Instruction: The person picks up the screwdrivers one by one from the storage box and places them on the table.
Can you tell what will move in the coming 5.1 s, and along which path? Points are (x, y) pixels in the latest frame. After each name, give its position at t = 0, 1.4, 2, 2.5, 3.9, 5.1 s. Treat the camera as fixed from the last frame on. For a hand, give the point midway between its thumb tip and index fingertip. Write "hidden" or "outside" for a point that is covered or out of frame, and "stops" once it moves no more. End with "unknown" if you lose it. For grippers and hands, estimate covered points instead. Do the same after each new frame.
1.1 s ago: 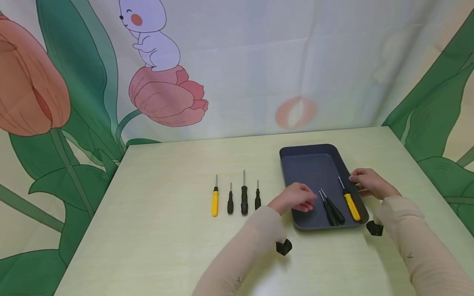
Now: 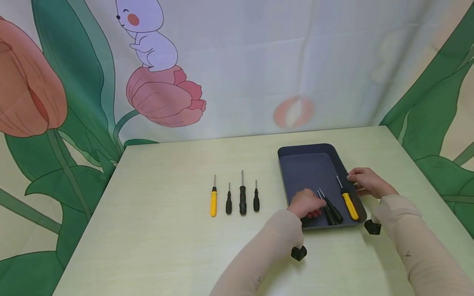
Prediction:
small black screwdriver: (327, 211) (326, 212) (324, 212) (321, 209) (301, 194) (279, 191)
left hand: (309, 201) (310, 201) (309, 199) (308, 196) (289, 184) (270, 181)

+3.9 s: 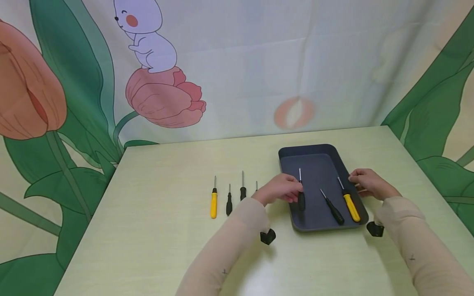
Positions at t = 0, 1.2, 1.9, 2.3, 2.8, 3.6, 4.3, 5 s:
small black screwdriver: (301, 196) (280, 192) (270, 195) (268, 197) stops
left hand: (289, 186) (270, 182) (262, 185) (260, 187) (260, 188) (262, 189) (260, 188) (265, 179)

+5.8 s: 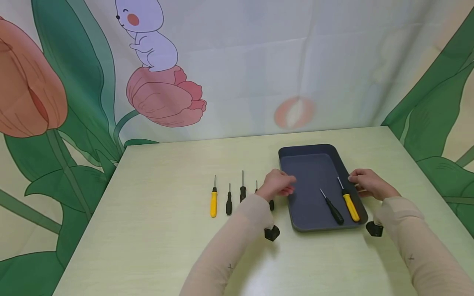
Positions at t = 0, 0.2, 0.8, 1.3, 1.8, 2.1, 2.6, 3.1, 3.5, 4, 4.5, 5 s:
small black screwdriver: (334, 211) (334, 211) (334, 211) (334, 211) (334, 211) (334, 211) (334, 212) (332, 212) (330, 211) (326, 208) (324, 206) (323, 199)
left hand: (283, 177) (288, 178) (300, 186) (308, 193) (312, 198) (315, 200) (316, 199) (313, 198) (313, 199) (310, 195) (310, 193) (310, 189)

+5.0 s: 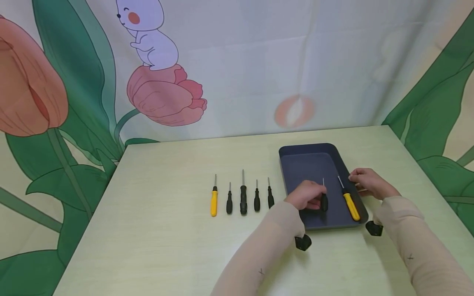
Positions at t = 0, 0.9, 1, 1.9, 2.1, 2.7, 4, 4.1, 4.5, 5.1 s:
small black screwdriver: (324, 198) (309, 186) (307, 184) (282, 178) (276, 177) (256, 176) (220, 183) (218, 184) (209, 189) (204, 196)
left hand: (310, 188) (299, 176) (297, 174) (274, 168) (269, 167) (251, 167) (219, 174) (217, 175) (208, 178) (205, 185)

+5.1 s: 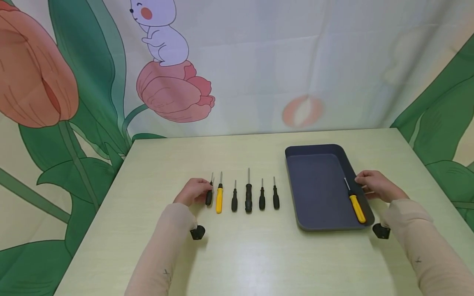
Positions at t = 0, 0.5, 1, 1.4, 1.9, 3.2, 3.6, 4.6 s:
left hand: (210, 182) (211, 185) (211, 185) (211, 186) (209, 185) (226, 174) (235, 174) (260, 178)

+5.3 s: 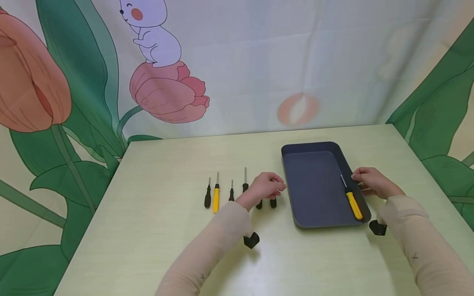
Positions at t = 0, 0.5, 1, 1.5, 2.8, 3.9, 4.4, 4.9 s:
left hand: (275, 181) (287, 183) (299, 185) (309, 189) (328, 195) (336, 195) stops

